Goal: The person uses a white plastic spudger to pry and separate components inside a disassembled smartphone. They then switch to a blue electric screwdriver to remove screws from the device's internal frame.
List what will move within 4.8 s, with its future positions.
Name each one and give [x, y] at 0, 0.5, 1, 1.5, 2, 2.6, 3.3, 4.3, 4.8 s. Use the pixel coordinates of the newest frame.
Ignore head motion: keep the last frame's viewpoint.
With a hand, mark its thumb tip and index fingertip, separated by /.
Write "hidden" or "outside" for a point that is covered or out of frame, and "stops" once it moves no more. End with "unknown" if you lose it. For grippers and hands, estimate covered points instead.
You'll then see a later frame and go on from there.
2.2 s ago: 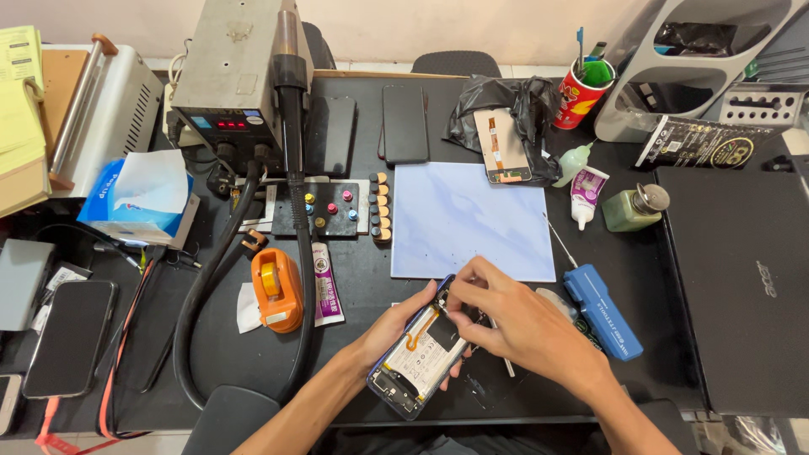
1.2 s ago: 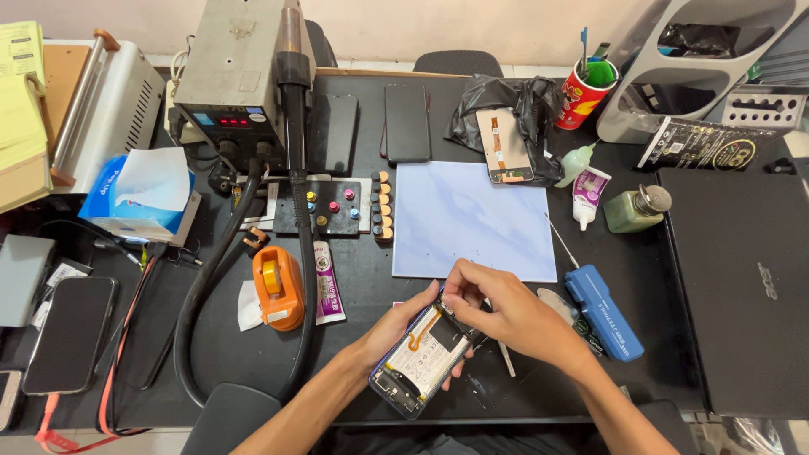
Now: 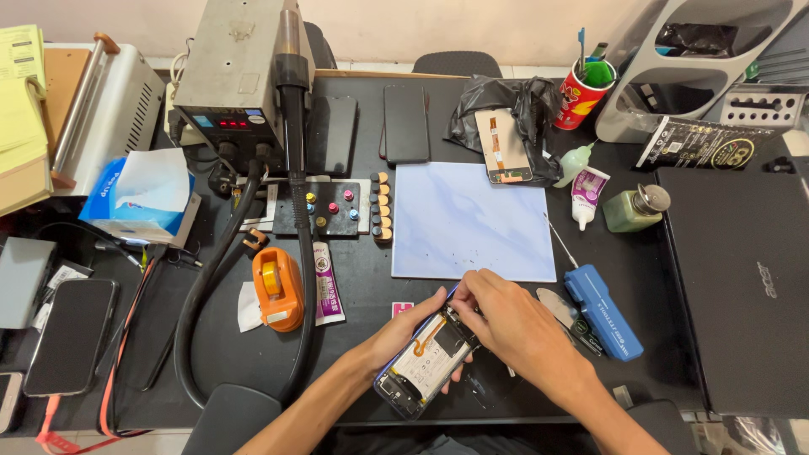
disassembled smartphone: [429, 355] [428, 354] [424, 349] [420, 345] [421, 340] [421, 334] [421, 335] [427, 355] [432, 370]
left hand: [439, 288]/[471, 336] [437, 287]/[467, 334] [434, 284]/[464, 334] [426, 279]/[464, 323] [425, 277]/[463, 316] [409, 264]/[470, 288] [409, 262]/[472, 279] [415, 272]/[472, 339] [425, 289]/[477, 353]
right hand: [458, 305]/[470, 301] [459, 319]/[469, 311] [456, 324]/[463, 309] [443, 308]/[454, 301] [448, 302]/[458, 300] [478, 278]/[488, 249] [505, 247]/[503, 228] [447, 305]/[443, 291] [434, 334]/[462, 324]

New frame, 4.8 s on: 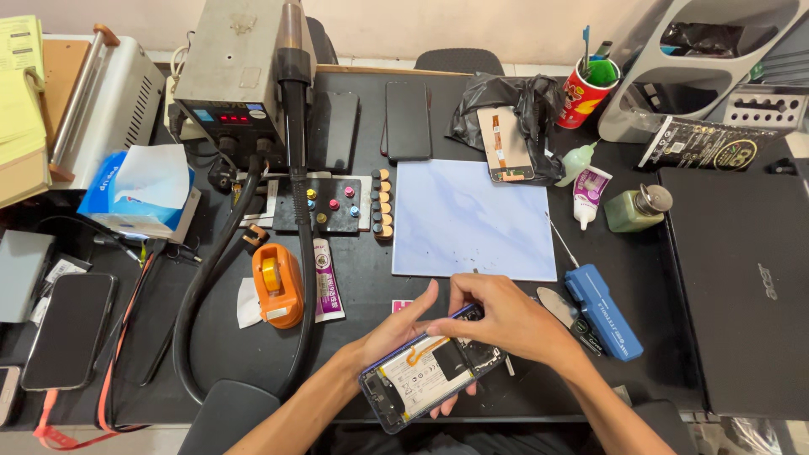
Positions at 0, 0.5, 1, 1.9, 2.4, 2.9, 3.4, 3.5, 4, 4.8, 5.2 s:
disassembled smartphone: [432, 367] [473, 295] [430, 305] [424, 305] [430, 308] stops
white spudger tool: [509, 365] [509, 365] [496, 323] [531, 350] [501, 378] [504, 376] [500, 373] [507, 382] [504, 376] [504, 375] [506, 386]
left hand: [426, 285]/[478, 350] [371, 239]/[453, 275] [435, 288]/[435, 278] [434, 286]/[438, 281] [440, 292]/[440, 287] [441, 294]/[426, 273] stops
right hand: [435, 331]/[463, 321] [496, 267]/[499, 279] [487, 316]/[492, 305] [518, 340]/[505, 345] [479, 365]/[483, 352] [479, 365]/[483, 347] [472, 362]/[477, 347] [478, 367]/[480, 350] [474, 362]/[478, 345] [472, 355]/[480, 345] [473, 360]/[482, 353]

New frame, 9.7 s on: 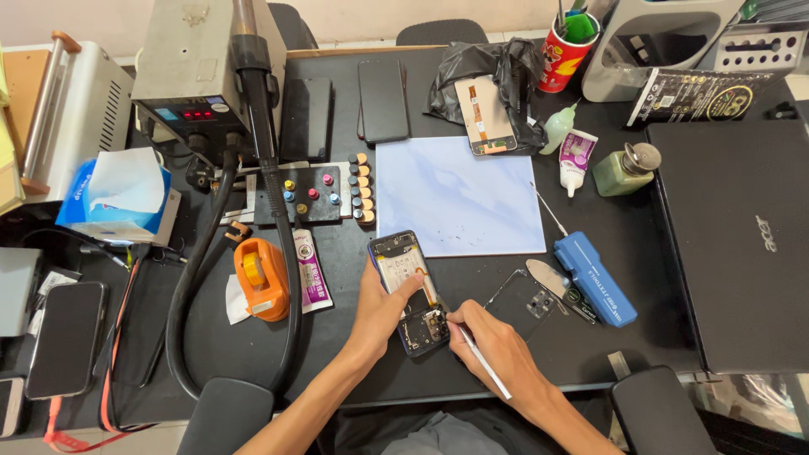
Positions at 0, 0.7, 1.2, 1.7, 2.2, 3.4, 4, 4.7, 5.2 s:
disassembled smartphone: [410, 294] [411, 292] [409, 293] [411, 294] [410, 294] [389, 279] [366, 275] [392, 284] [401, 274]
white spudger tool: [479, 358] [484, 360] [480, 356] [485, 365] [487, 363] [473, 322] [460, 349] stops
left hand: [419, 277]/[405, 252] [419, 274]/[406, 253] [419, 275]/[405, 252] [418, 275]/[407, 255] [419, 275]/[406, 254] [394, 257]/[380, 242] [371, 252]/[357, 237] [403, 271]/[393, 244] [414, 276]/[401, 256]
right hand: [452, 333]/[459, 319] [453, 334]/[461, 323] [451, 330]/[458, 319] [453, 337]/[462, 328] [452, 334]/[460, 325] [473, 323]/[462, 305] [423, 297]/[426, 279] [422, 306]/[424, 307] [423, 313]/[435, 308]

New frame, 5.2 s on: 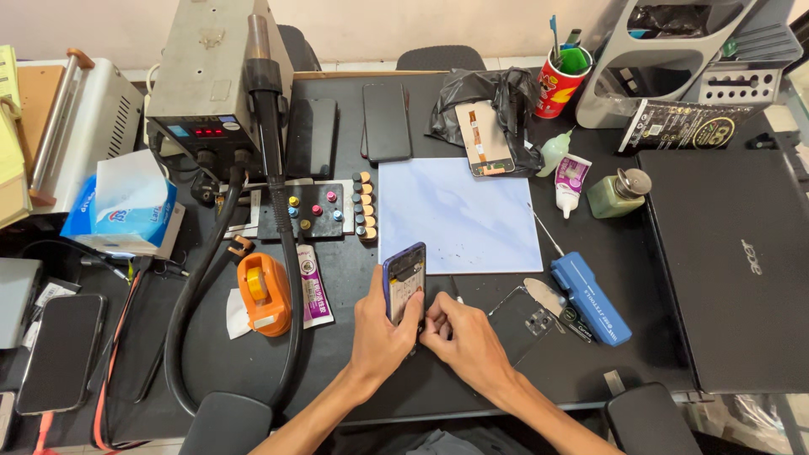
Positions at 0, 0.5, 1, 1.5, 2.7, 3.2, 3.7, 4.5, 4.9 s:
white spudger tool: [460, 301] [460, 301] [460, 301] [460, 301] hidden [472, 307] [518, 328] [484, 378] [489, 368]
left hand: [417, 293]/[405, 273] [423, 299]/[411, 285] [412, 288]/[401, 264] [405, 279]/[396, 254] [412, 280]/[402, 258] [413, 284]/[399, 260] [418, 286]/[407, 266] stops
right hand: [425, 329]/[437, 324] [424, 328]/[438, 323] [426, 326]/[445, 317] [434, 300]/[430, 304] [438, 306]/[447, 303] [469, 319]/[473, 292] [497, 324]/[486, 321] [459, 353]/[453, 329] [463, 340]/[460, 323]

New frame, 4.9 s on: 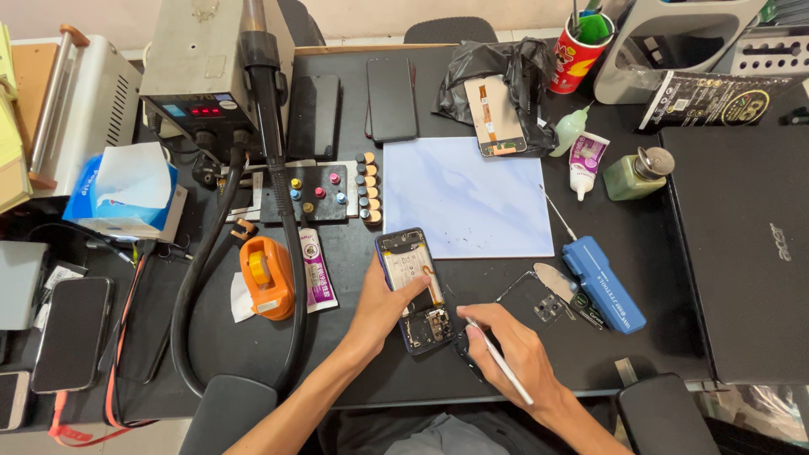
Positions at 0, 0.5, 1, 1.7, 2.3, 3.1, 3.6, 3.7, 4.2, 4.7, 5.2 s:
white spudger tool: [498, 359] [485, 358] [484, 361] [483, 363] [483, 362] [492, 370] [487, 359] [486, 359] [481, 343] [497, 369] [491, 356]
left hand: [427, 278]/[413, 251] [428, 280]/[414, 252] [429, 279]/[415, 253] [424, 274]/[414, 251] [422, 272]/[414, 249] [422, 272]/[414, 250] [420, 272]/[414, 249] [420, 272]/[414, 249] [425, 276]/[417, 249] [415, 264]/[409, 243] [414, 261]/[404, 238]
right hand: [472, 330]/[469, 312] [457, 334]/[463, 317] [457, 338]/[464, 321] [456, 338]/[460, 319] [456, 335]/[462, 320] [461, 341]/[468, 328] [459, 332]/[463, 318] [459, 332]/[461, 317] [455, 315]/[457, 300] [468, 332]/[474, 318] [465, 329]/[474, 311]

